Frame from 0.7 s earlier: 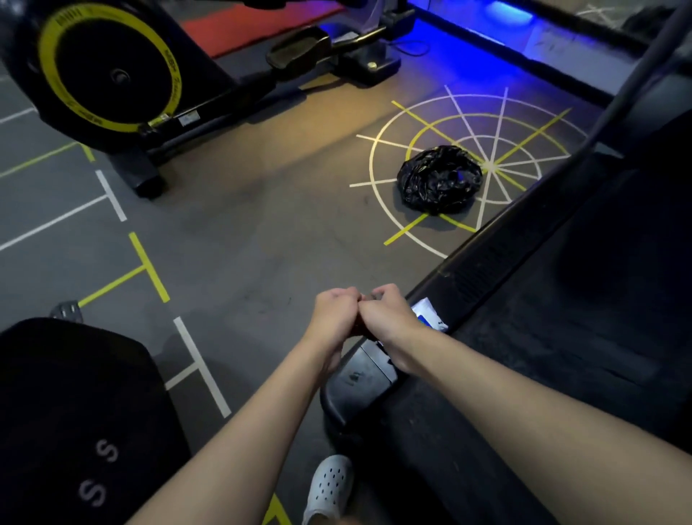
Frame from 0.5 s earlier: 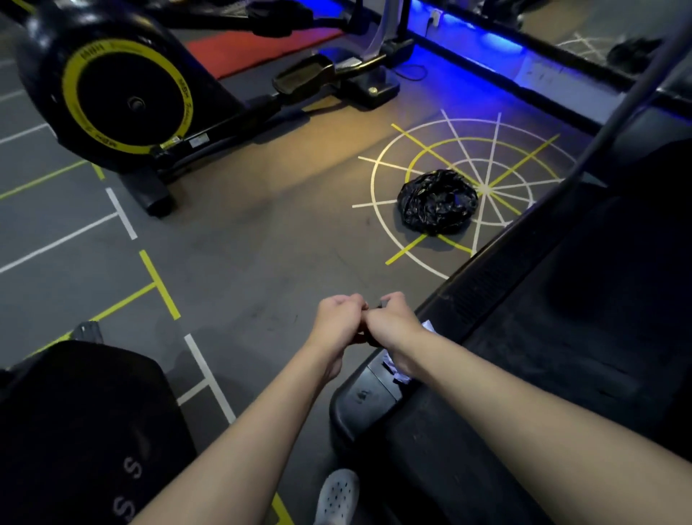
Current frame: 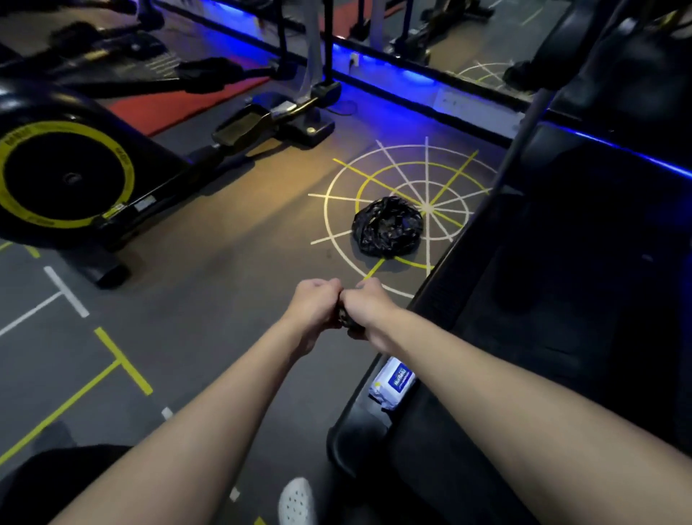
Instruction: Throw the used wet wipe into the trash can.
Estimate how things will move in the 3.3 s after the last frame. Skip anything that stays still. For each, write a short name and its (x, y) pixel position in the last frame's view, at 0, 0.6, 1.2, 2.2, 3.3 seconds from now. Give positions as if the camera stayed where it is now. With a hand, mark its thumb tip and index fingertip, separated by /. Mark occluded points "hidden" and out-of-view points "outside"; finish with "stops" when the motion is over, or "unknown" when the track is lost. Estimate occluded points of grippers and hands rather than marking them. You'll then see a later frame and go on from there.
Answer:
crumpled dirty wet wipe: (345, 314) (309, 196) (329, 132) (387, 218) hidden
left hand: (338, 291)/(345, 292) (306, 178)/(308, 178) (328, 127)/(323, 122) (382, 215)/(382, 214) (392, 195)/(391, 196)
right hand: (337, 293)/(352, 286) (309, 185)/(316, 184) (324, 128)/(331, 132) (384, 222)/(386, 220) (411, 211)/(415, 211)

